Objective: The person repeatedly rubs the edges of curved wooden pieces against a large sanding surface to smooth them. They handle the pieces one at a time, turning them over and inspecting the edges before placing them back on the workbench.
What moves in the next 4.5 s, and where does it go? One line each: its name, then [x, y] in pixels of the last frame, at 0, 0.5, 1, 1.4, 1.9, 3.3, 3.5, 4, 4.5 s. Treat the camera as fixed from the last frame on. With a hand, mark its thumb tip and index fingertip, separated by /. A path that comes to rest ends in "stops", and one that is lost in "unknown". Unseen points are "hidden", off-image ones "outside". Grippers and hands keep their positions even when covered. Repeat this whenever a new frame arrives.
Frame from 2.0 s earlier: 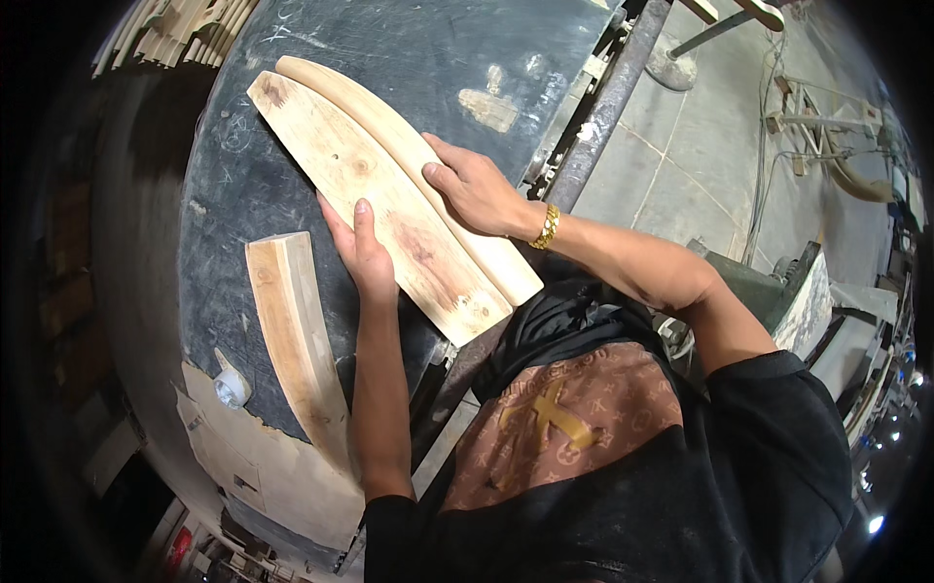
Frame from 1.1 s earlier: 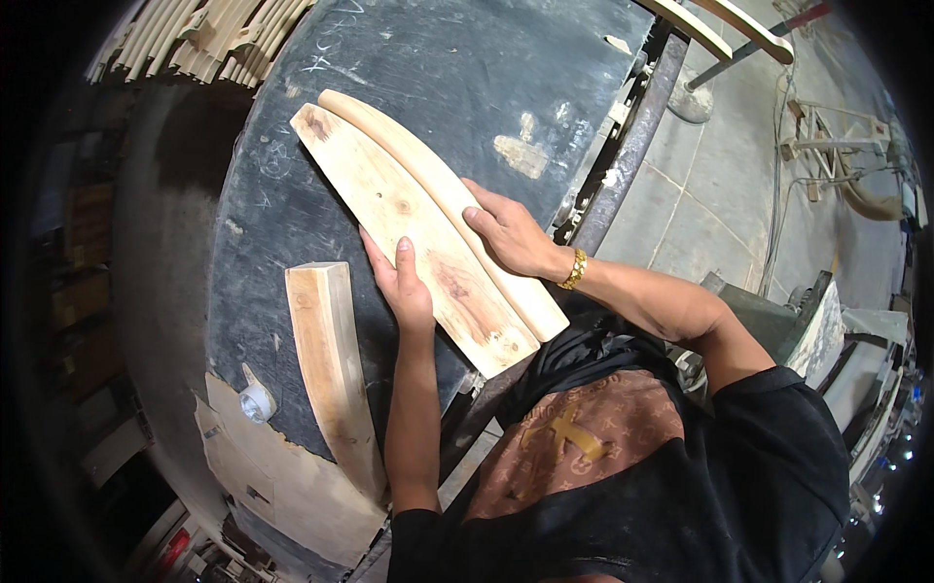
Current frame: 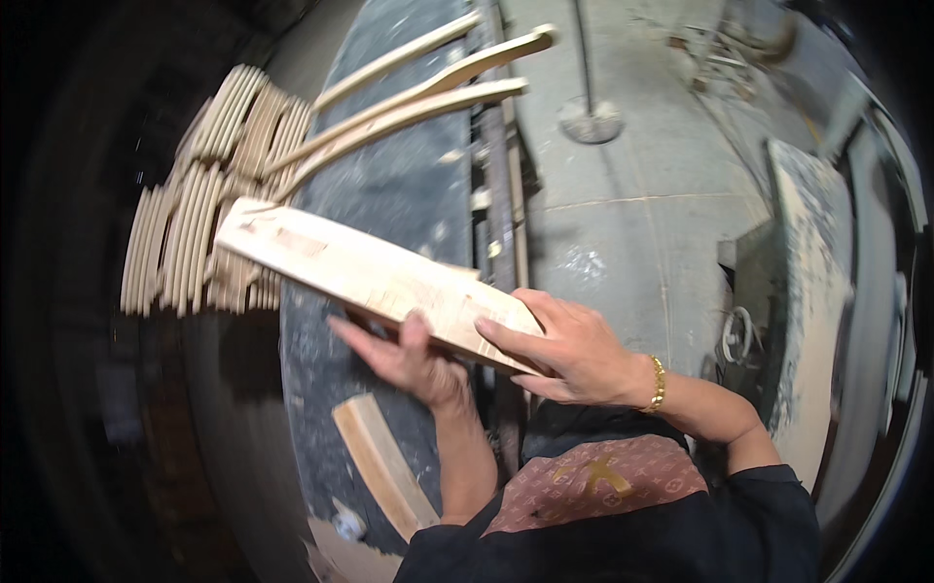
curved wooden block with dark knots: [382, 280] [765, 322] [824, 369] [827, 358] [824, 365] [813, 302] [814, 293] [816, 275] [833, 234]
left hand: [410, 317]/[343, 299] [745, 238]/[763, 227] [840, 303]/[832, 303] [843, 301]/[833, 301] [844, 315]/[834, 317] [829, 258]/[819, 258] [830, 259]/[818, 257] [822, 253]/[812, 252] [824, 256]/[816, 260]
right hand: [525, 385]/[483, 326] [784, 458]/[787, 413] [786, 470]/[791, 460] [793, 469]/[795, 457] [791, 489]/[791, 470] [776, 465]/[776, 454] [779, 461]/[779, 450] stops

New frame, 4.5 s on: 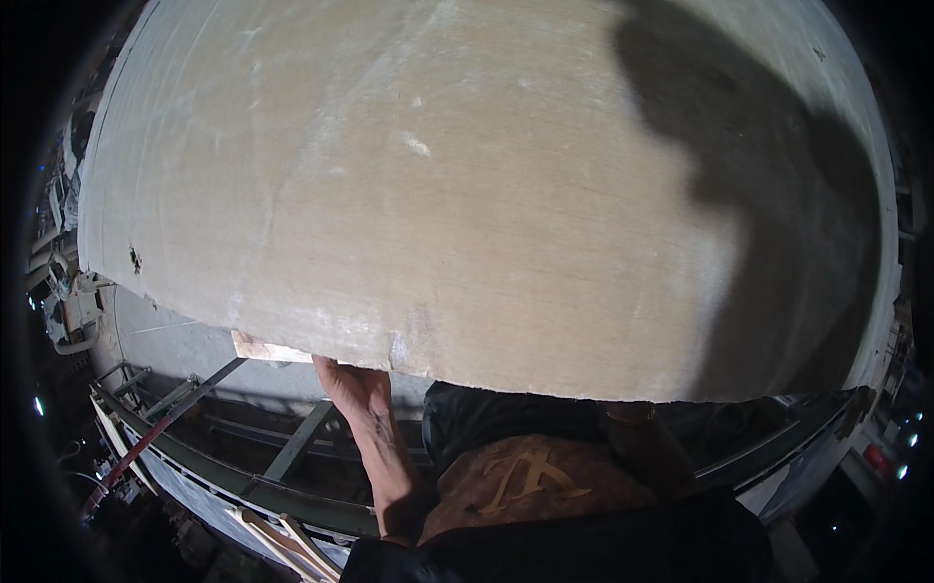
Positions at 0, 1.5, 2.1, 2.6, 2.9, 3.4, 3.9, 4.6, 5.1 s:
curved wooden block with dark knots: [285, 354] [290, 356] [264, 352] [262, 350] [270, 346] [272, 349] [266, 354] hidden hidden
left hand: [320, 342]/[331, 315] [330, 348]/[343, 315] [327, 360]/[340, 318] [321, 344]/[336, 308] [316, 334]/[333, 301] [319, 334]/[336, 299] [321, 342]/[336, 299] [317, 346]/[325, 306] [315, 352]/[325, 307]
right hand: [613, 342]/[605, 311] [640, 349]/[634, 318] [633, 348]/[628, 319] [630, 348]/[625, 319] [628, 350]/[623, 320] [630, 350]/[627, 321] [633, 356]/[630, 327] [626, 362]/[622, 333] [605, 363]/[602, 336]

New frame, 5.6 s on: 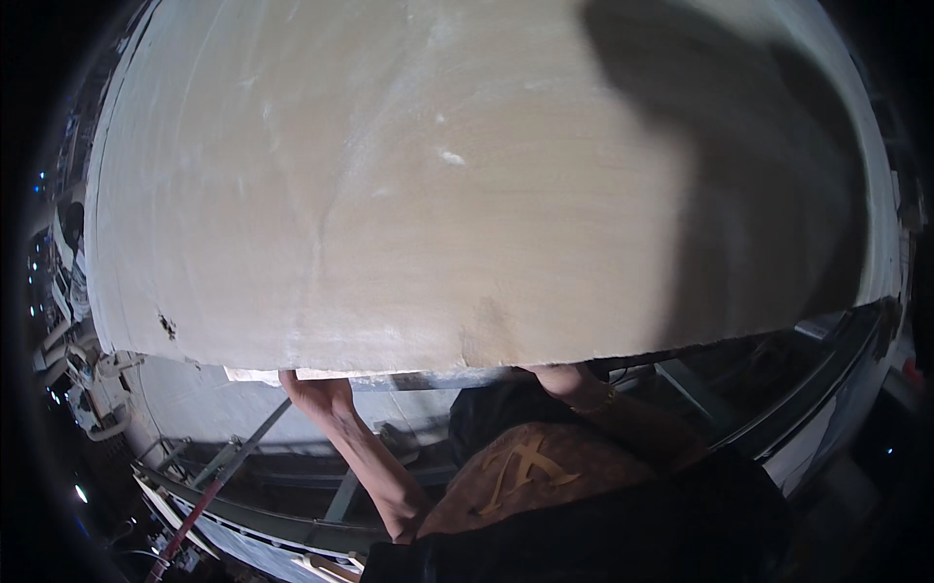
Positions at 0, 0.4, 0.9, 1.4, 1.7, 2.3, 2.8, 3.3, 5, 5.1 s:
curved wooden block with dark knots: [321, 375] [350, 390] [410, 421] [547, 334] [574, 326] [606, 338] [556, 322] [501, 327] [429, 345] [427, 345]
left hand: [279, 360]/[288, 332] [264, 421]/[255, 377] [306, 466]/[287, 419] [438, 363]/[440, 316] [470, 358]/[478, 306] [419, 353]/[431, 307] [373, 340]/[386, 306] [334, 344]/[348, 316] [295, 368]/[307, 343] [292, 369]/[304, 344]
right hand: [524, 350]/[512, 317] [525, 398]/[478, 332] [563, 366]/[544, 347] [686, 343]/[670, 302] [720, 339]/[709, 306] [743, 370]/[734, 344] [703, 308]/[685, 290] [692, 277]/[670, 253] [652, 288]/[632, 261] [650, 289]/[631, 262]

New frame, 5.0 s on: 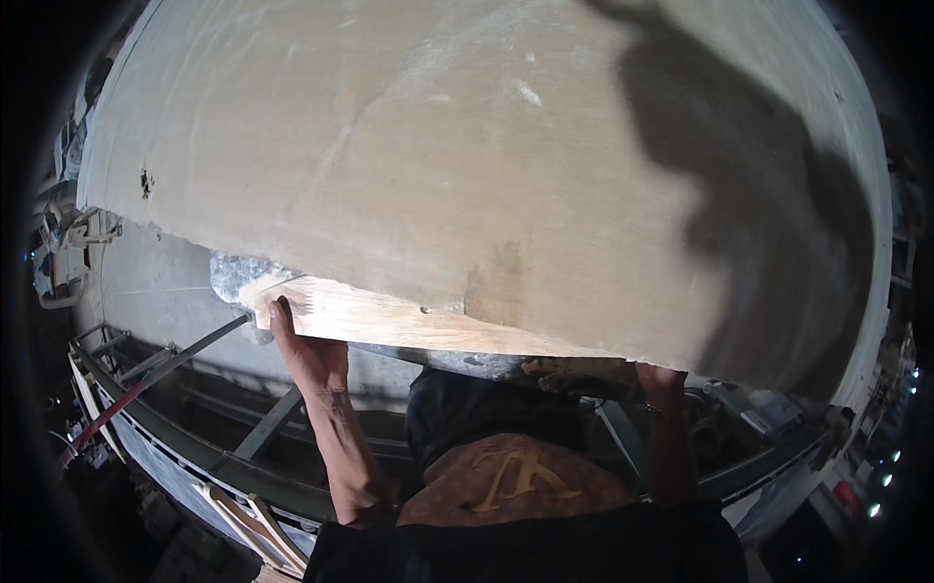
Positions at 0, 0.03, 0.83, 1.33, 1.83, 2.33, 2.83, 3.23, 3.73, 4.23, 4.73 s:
curved wooden block with dark knots: [445, 329] [442, 329] [358, 305] [290, 308] [300, 425] [367, 518] [427, 526] [427, 531] [430, 535] stops
slim rounded curved wooden piece: hidden hidden hidden hidden [366, 562] [366, 562] [366, 565] [386, 569] stops
left hand: [271, 305]/[293, 278] [267, 305]/[289, 278] [199, 274]/[220, 251] [196, 335]/[210, 294] [260, 487]/[247, 438] [357, 577]/[338, 555] [411, 575]/[414, 563] [417, 572]/[423, 566] [419, 572]/[422, 567] [417, 575]/[425, 568] [415, 576]/[417, 571]
right hand: [679, 344]/[669, 312] [677, 345]/[667, 312] [517, 334]/[513, 310] [371, 377]/[378, 310] [331, 479]/[314, 446] [400, 545]/[364, 526] [373, 550]/[356, 549] [384, 552]/[378, 554] stops

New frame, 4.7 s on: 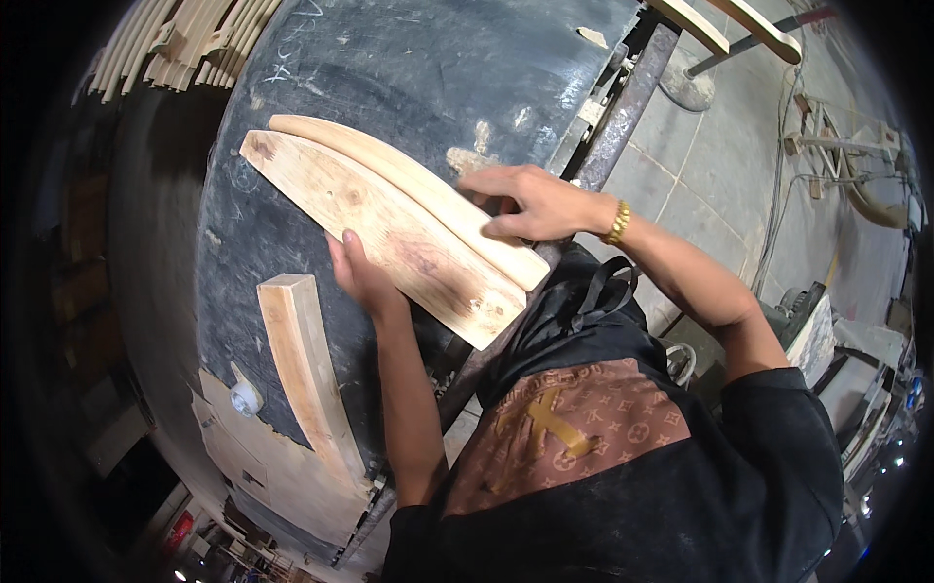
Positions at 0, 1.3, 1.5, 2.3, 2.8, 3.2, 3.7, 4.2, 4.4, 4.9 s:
curved wooden block with dark knots: [382, 236] [372, 240] [375, 238] [377, 222] [370, 220] [372, 208] [328, 167] [328, 167] [328, 167] hidden
slim rounded curved wooden piece: [417, 181] [415, 180] [415, 181] [399, 169] [387, 167] [395, 161] [406, 71] [432, 98] stops
thick tan curved wooden block: [309, 382] [309, 382] [309, 382] [309, 382] [309, 382] [309, 382] [309, 382] [326, 373] [490, 483] [710, 478]
left hand: [350, 234]/[339, 214] [406, 296]/[397, 279] [416, 296]/[401, 279] [397, 275]/[387, 262] [392, 260]/[390, 249] [480, 259]/[376, 257] [340, 339]/[265, 341] [298, 428]/[275, 436] [363, 520]/[377, 564] [785, 428]/[789, 422]
right hand: [488, 229]/[465, 188] [487, 208]/[463, 198] [478, 207]/[458, 191] [444, 180]/[436, 152] [426, 181]/[400, 149] [459, 214]/[433, 133] [468, 94]/[477, 74] [497, 374]/[484, 228] [616, 494]/[674, 435] [627, 534]/[656, 528]

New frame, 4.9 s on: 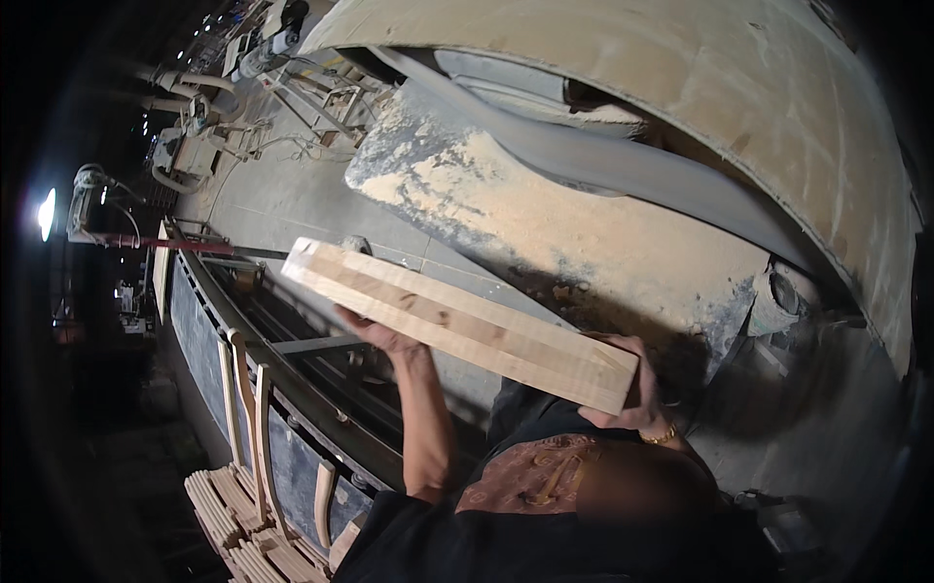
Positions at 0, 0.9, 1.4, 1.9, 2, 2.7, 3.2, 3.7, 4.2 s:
thick tan curved wooden block: [460, 324] [669, 311] [684, 300] [650, 284] [645, 282] [620, 280] [602, 276] [569, 266] [526, 237]
left hand: [335, 308]/[358, 261] [582, 222]/[589, 227] [593, 211]/[596, 214] [552, 188]/[553, 202] [547, 188]/[548, 201] [521, 181]/[526, 194] [509, 185]/[512, 196] [494, 184]/[501, 191] [485, 188]/[498, 189]
right hand: [587, 414]/[605, 342] [747, 432]/[760, 413] [785, 407]/[787, 391] [804, 374]/[792, 346] [802, 371]/[790, 342] [793, 368]/[777, 342] [789, 363]/[774, 340] [787, 360]/[773, 337] [783, 346]/[765, 320]

